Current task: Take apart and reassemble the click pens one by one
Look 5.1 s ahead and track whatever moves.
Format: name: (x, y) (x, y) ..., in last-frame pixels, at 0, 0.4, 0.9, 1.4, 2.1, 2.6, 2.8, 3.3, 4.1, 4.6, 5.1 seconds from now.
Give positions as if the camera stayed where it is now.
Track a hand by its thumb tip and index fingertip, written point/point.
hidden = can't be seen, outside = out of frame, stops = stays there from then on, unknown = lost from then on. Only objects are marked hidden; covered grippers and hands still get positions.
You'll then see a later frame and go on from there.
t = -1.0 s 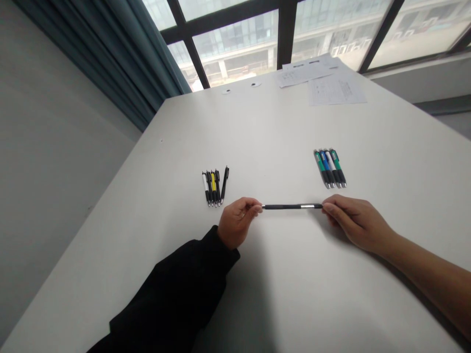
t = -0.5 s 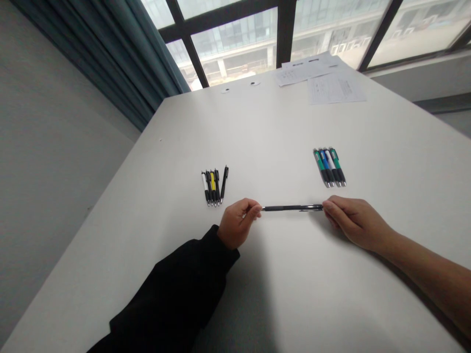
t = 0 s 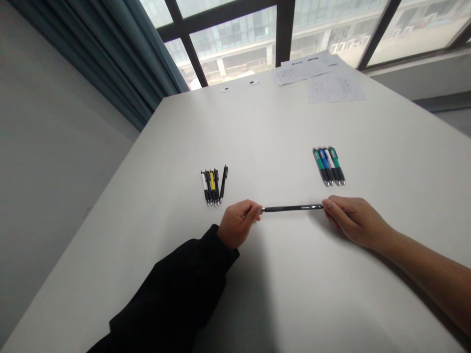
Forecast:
black click pen barrel: (293, 208) (293, 208) (283, 206) (296, 211) (274, 239) (273, 223) (272, 217) (273, 218) (271, 213) stops
left hand: (260, 205)/(260, 217) (260, 205)/(259, 219) (240, 187)/(253, 185) (278, 207)/(283, 198) (298, 233)/(287, 246) (288, 211)/(288, 246) (287, 207)/(292, 239) (289, 209)/(296, 236) (285, 205)/(296, 225) (285, 205)/(300, 225) (283, 205)/(296, 220)
right hand: (323, 204)/(335, 223) (323, 205)/(334, 224) (315, 208)/(319, 234) (320, 228)/(332, 255) (308, 222)/(315, 247) (309, 226)/(312, 239) (306, 227)/(305, 234) (306, 223)/(304, 226) (309, 225)/(301, 211) (312, 223)/(299, 219) (314, 223)/(302, 220)

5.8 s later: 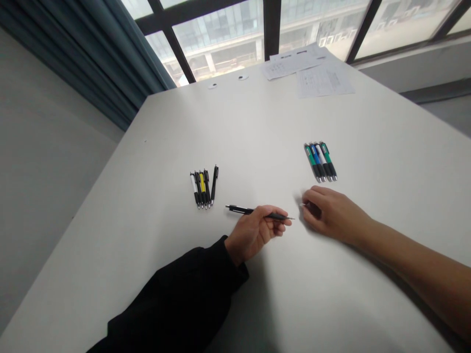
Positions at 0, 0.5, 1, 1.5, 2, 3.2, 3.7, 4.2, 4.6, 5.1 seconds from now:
small metal spring: hidden hidden hidden (302, 225) (308, 227) (298, 204) stops
left hand: (274, 208)/(284, 216) (276, 209)/(286, 217) (282, 215)/(294, 222) (278, 213)/(289, 222) (276, 213)/(287, 222) (274, 211)/(282, 221) stops
right hand: (304, 209)/(307, 211) (306, 215)/(308, 217) (302, 233)/(298, 234) (311, 230)/(313, 234) (314, 231)/(320, 236) (307, 207)/(307, 210) (306, 207)/(306, 207) (306, 206)/(305, 207) (306, 206)/(305, 207) (309, 209)/(307, 213)

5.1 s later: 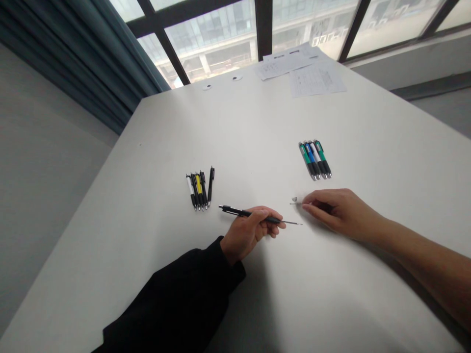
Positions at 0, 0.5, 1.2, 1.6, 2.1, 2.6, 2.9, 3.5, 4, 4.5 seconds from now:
black click pen barrel: (251, 215) (250, 215) (251, 216) (238, 209) (238, 208) (239, 209) (240, 209) (274, 226) (296, 218) (299, 214)
thin ink refill: (291, 223) (291, 223) (291, 222) (302, 206) (299, 207) stops
left hand: (271, 210)/(280, 219) (271, 210)/(280, 219) (274, 210)/(282, 218) (258, 200)/(267, 206) (256, 200)/(266, 207) (257, 201)/(267, 208) (258, 199)/(264, 206) (294, 232)/(291, 223) (285, 229)/(284, 221) (278, 219)/(281, 213)
right hand: (306, 207)/(304, 211) (303, 205)/(301, 207) (302, 230)/(304, 232) (318, 209)/(318, 213) (313, 207)/(312, 208) (313, 206)/(312, 207) (313, 207)/(313, 208) (305, 231)/(296, 229) (316, 221)/(315, 212) (312, 220)/(309, 215)

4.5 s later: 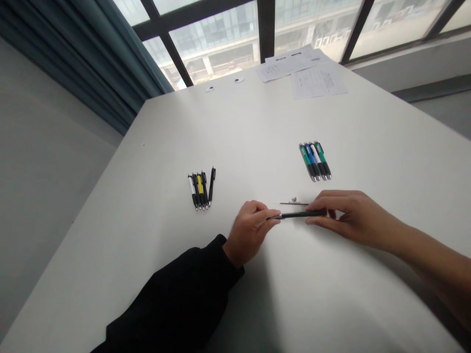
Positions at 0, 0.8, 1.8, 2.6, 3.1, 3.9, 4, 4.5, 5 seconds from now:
black click pen barrel: (298, 215) (290, 207) (293, 207) (312, 224) (280, 217) (289, 235) (292, 240) (297, 244) (297, 236)
thin ink refill: (297, 204) (297, 204) (297, 204) (297, 204) (302, 204) (330, 201) (344, 211) (333, 209) hidden
left hand: (278, 220)/(280, 214) (280, 210)/(277, 207) (278, 212)/(277, 209) (303, 237)/(304, 227) (282, 222)/(292, 223) (293, 229)/(299, 243) (296, 232)/(301, 250) (300, 240)/(306, 259) (299, 232)/(305, 248)
right hand: (310, 221)/(308, 215) (316, 206)/(320, 210) (323, 210)/(331, 220) (328, 214)/(328, 210) (315, 206)/(313, 207) (364, 188)/(356, 184) (365, 181)/(357, 185) (348, 185)/(345, 189) (318, 227)/(319, 229)

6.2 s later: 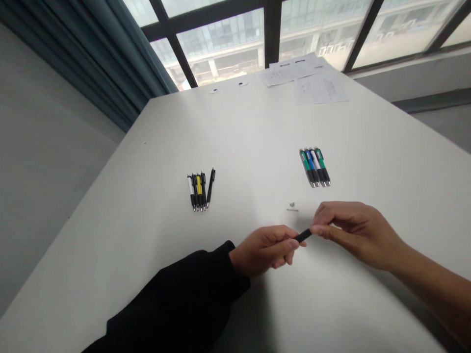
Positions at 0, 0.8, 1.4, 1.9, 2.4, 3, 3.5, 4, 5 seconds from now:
black click pen barrel: (296, 240) (283, 227) (281, 221) (282, 222) (282, 223) (279, 219) (280, 219) (281, 220) (284, 222)
silver pen tip cone: (292, 204) (292, 204) (292, 204) (292, 204) (292, 204) (303, 212) (304, 216) (301, 219) hidden
small metal spring: (293, 210) (291, 213) (312, 219) (310, 226) hidden hidden hidden hidden hidden
left hand: (301, 245)/(303, 250) (283, 231)/(289, 228) (281, 224)/(282, 218) (282, 225)/(283, 219) (284, 226)/(285, 221) (279, 221)/(280, 217) (279, 222)/(282, 216) (280, 223)/(282, 216) (286, 227)/(287, 220)
right hand: (312, 232)/(318, 239) (300, 216)/(298, 219) (321, 223)/(322, 223) (321, 225)/(327, 226) (304, 231)/(307, 228) (311, 217)/(307, 218) (314, 224)/(311, 223) (310, 225)/(304, 224) (303, 222)/(308, 228)

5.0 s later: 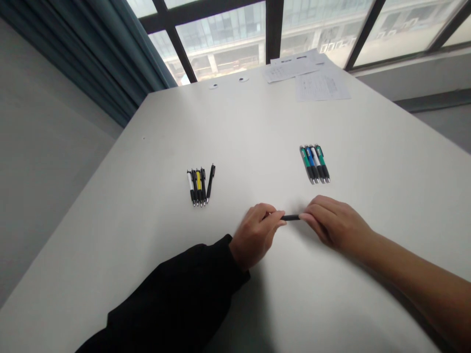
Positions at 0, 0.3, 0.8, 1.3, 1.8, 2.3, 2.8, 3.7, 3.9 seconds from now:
black click pen barrel: (283, 218) (284, 217) (282, 218) (279, 212) (292, 202) (288, 206) (288, 207) (283, 200) (280, 198)
left hand: (285, 222)/(286, 216) (284, 222)/(285, 214) (283, 218)/(282, 216) (279, 214)/(288, 215) (294, 206)/(281, 165) (292, 208)/(284, 173) (291, 209)/(282, 175) (287, 201)/(270, 172) (286, 200)/(264, 173)
right hand: (303, 217)/(307, 224) (303, 221)/(303, 221) (295, 215)/(311, 233) (295, 222)/(293, 231) (297, 220)/(290, 223) (294, 223)/(290, 227) (293, 225)/(288, 228) (291, 231)/(305, 243) (292, 224)/(302, 237)

